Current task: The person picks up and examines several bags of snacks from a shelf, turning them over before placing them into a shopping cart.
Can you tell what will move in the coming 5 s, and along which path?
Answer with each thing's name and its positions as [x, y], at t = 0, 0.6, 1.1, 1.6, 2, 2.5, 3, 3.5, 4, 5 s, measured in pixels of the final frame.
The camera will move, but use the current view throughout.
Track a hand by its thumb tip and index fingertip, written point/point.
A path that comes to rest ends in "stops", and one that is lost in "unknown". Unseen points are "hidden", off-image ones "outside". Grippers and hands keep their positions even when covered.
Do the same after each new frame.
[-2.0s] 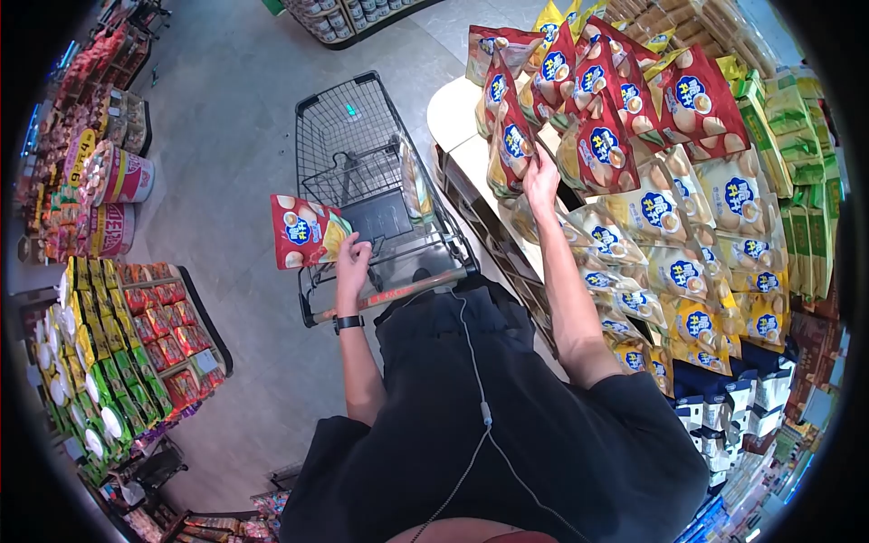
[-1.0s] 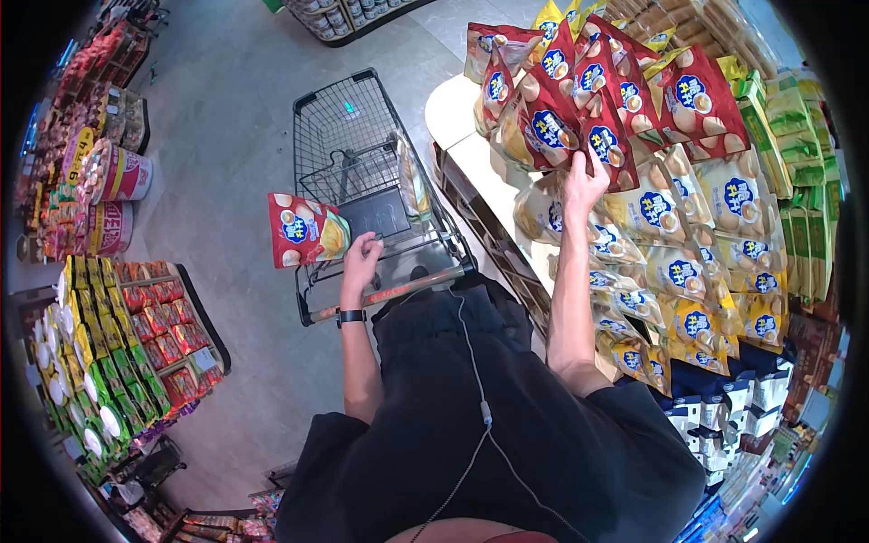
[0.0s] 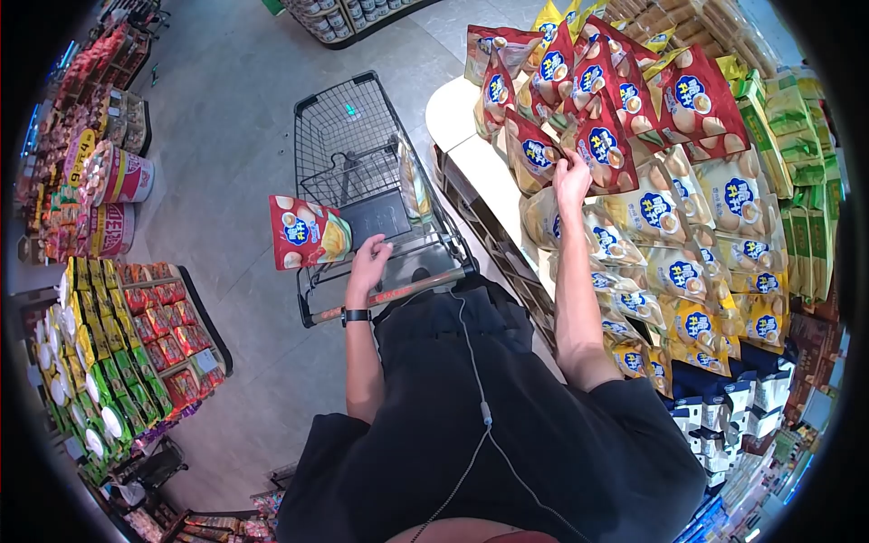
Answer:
red snack bag: [307, 232] [307, 232] [307, 232] [307, 232] [307, 232] [307, 232] [307, 232] [307, 232] [307, 232] [320, 217]
left hand: [388, 246]/[381, 237] [389, 250]/[381, 241] [395, 248]/[386, 238] [393, 250]/[384, 241] [395, 252]/[386, 242] [395, 252]/[387, 242] [394, 253]/[386, 244] [383, 263]/[373, 256] [379, 255]/[364, 246] [310, 237]/[306, 237]
right hand: [563, 157]/[567, 149] [563, 144]/[568, 144] [565, 132]/[573, 139] [559, 146]/[571, 151] [569, 148]/[577, 152] [567, 152]/[575, 155] [524, 103]/[536, 94] [518, 90]/[529, 92] [499, 95]/[521, 96] [470, 261]/[470, 261]

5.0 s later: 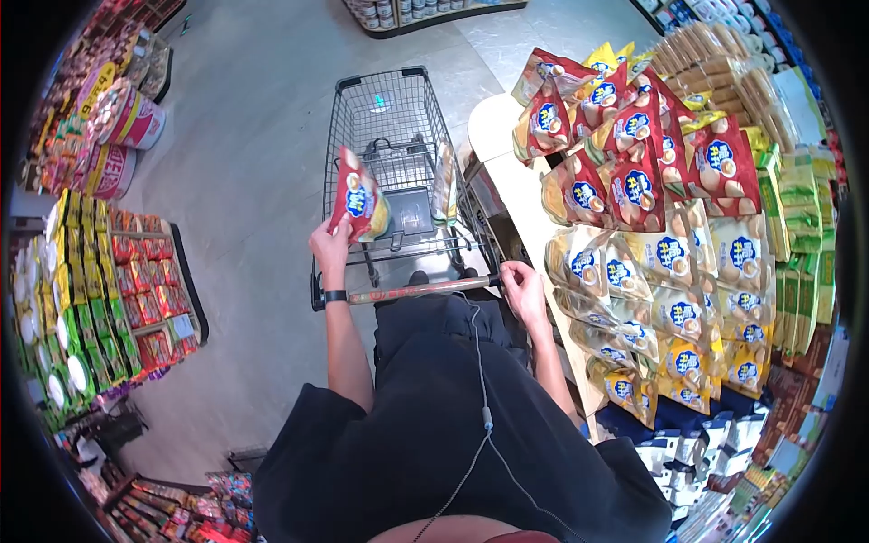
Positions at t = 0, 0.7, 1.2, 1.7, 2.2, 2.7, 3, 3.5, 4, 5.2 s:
red snack bag: [357, 198] [481, 234] [572, 203] [552, 163] [538, 177] stops
cream snack bag: [444, 182] [444, 182] [444, 182] [444, 182] [444, 182] [444, 182] [444, 182] [450, 177] [435, 204] [602, 261]
left hand: [345, 216]/[338, 216] [455, 198]/[454, 195] [420, 207]/[420, 199] [414, 223]/[413, 216] [421, 237]/[418, 230] [462, 188]/[418, 169] [470, 176]/[427, 156] [439, 174]/[435, 163] [394, 163]/[407, 162] [471, 233]/[469, 224]
right hand: [505, 270]/[503, 271] [518, 231]/[524, 214] [595, 224]/[594, 224] [569, 177]/[568, 178] [552, 197]/[553, 198] [527, 244]/[542, 238] [527, 290]/[528, 286] [542, 302]/[543, 301] [532, 244]/[528, 233] [598, 286]/[610, 281]

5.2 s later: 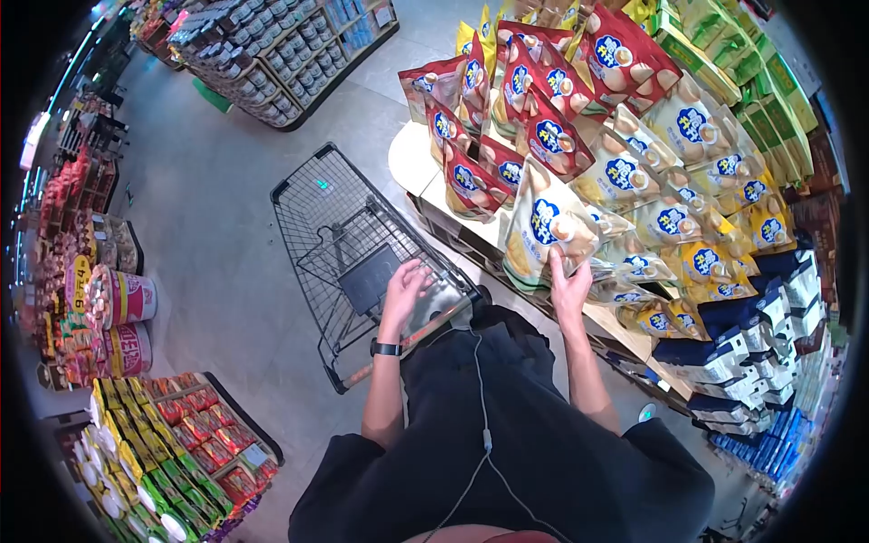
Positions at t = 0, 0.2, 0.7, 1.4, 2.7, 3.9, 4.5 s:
cream snack bag: [546, 228] [538, 224] [522, 214] [519, 226] [503, 207] stops
left hand: [421, 271]/[420, 262] [421, 273]/[420, 264] [442, 293]/[432, 282] [448, 294]/[439, 281] [456, 289]/[448, 278] [436, 276]/[430, 294] [430, 275]/[432, 286]
right hand: [554, 253]/[565, 242] [547, 249]/[560, 238] [529, 233]/[541, 226] [522, 250]/[536, 241] [519, 257]/[537, 245] [493, 202]/[500, 185] [491, 212]/[494, 210]

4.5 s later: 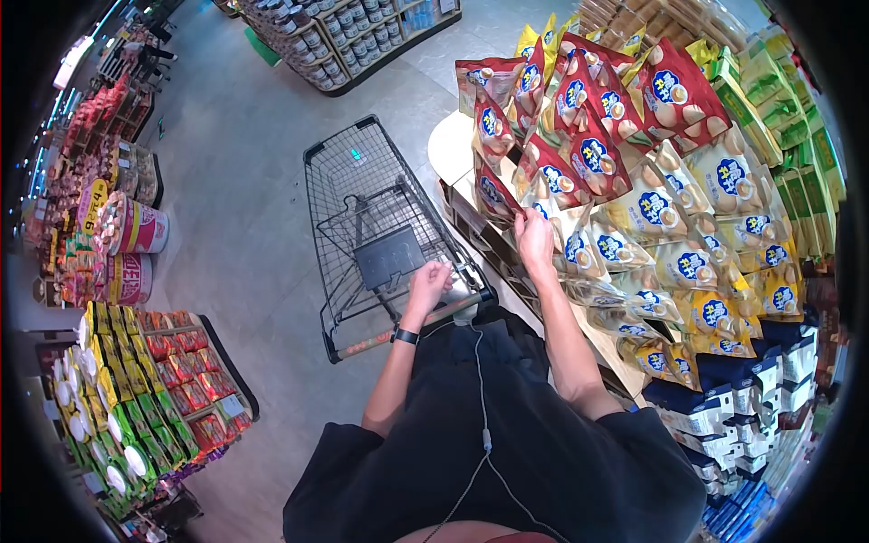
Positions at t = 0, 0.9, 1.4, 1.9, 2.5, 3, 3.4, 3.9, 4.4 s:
red snack bag: [494, 194] [457, 214] [408, 260] [343, 249] [362, 251] [372, 250] [375, 247] [386, 254] [424, 270]
left hand: [449, 264]/[448, 276] [443, 257]/[410, 232] [399, 260]/[380, 254] [330, 257]/[315, 256] [351, 260]/[344, 258] [357, 264]/[342, 259] [346, 258]/[347, 256] [358, 263]/[358, 260] [396, 257]/[397, 250]
right hand: [521, 216]/[524, 215] [501, 226]/[498, 215] [452, 254]/[447, 239] [460, 271]/[460, 258] [461, 278]/[462, 268] [462, 285]/[463, 275] [453, 289]/[455, 278] [445, 274]/[451, 250] [453, 265]/[455, 251]

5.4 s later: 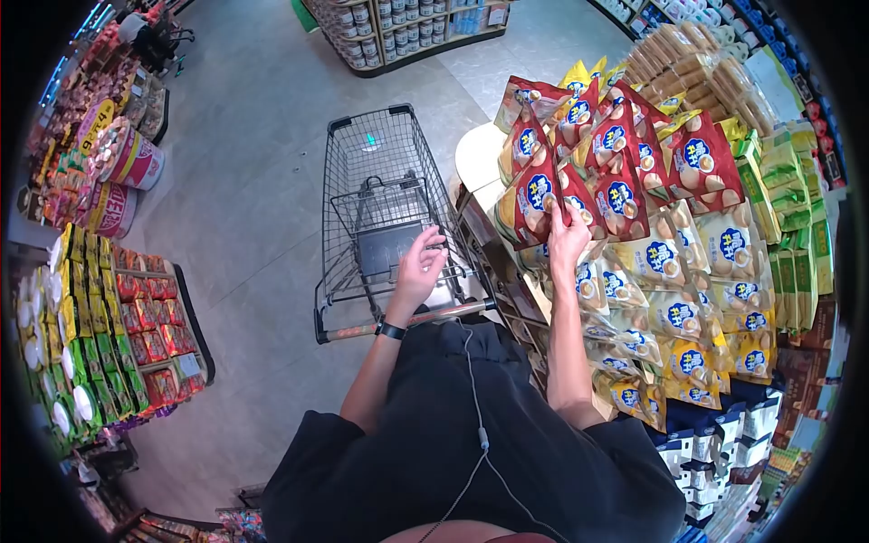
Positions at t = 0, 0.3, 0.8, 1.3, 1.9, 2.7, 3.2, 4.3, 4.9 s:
red snack bag: [531, 198] [532, 196] [528, 206] [523, 210] [460, 235] [389, 243] [396, 237] [392, 247] [415, 266]
left hand: [444, 254]/[437, 229] [447, 260]/[444, 239] [451, 261]/[452, 246] [456, 264]/[458, 248] [441, 245]/[384, 199] [361, 241]/[358, 236] [379, 239]/[378, 230] [384, 260]/[381, 248] [393, 277]/[393, 256]
right hand: [557, 205]/[562, 202] [555, 199]/[561, 199] [544, 217]/[546, 220] [537, 219]/[539, 216] [490, 254]/[487, 236] [477, 279]/[479, 265] [477, 289]/[479, 280] [462, 301]/[465, 294] [458, 294]/[485, 262]

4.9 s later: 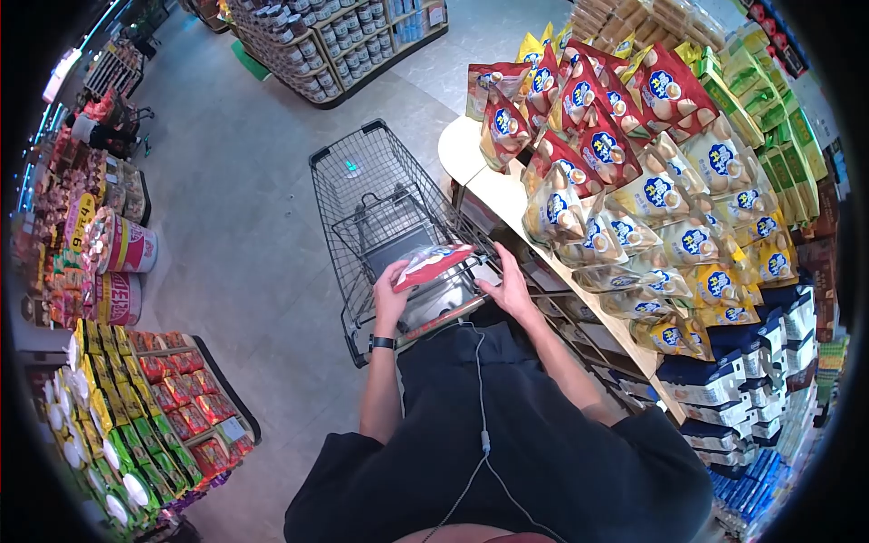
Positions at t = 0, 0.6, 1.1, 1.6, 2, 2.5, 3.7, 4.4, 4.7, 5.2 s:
red snack bag: [432, 265] [461, 233] [531, 157] [531, 164] [525, 181] stops
black wire shopping cart: [388, 240] [388, 240] [388, 240] [388, 240] [388, 240] [388, 240] [388, 240] [397, 252] [409, 269] [426, 287]
left hand: [413, 283]/[407, 262] [434, 226]/[402, 198] [444, 261]/[427, 240] [449, 266]/[434, 243] [457, 270]/[444, 248] [461, 275]/[450, 255] [434, 289]/[447, 295] [476, 332]/[460, 329] [494, 355]/[481, 352] [508, 378]/[497, 378]
right hand: [480, 281]/[497, 243] [504, 234]/[501, 220] [558, 184]/[559, 175] [548, 179]/[548, 173] [540, 200]/[540, 196] [526, 216]/[535, 213] [564, 355]/[562, 355] [627, 346]/[626, 342] [666, 330]/[686, 312] [656, 308]/[659, 307]

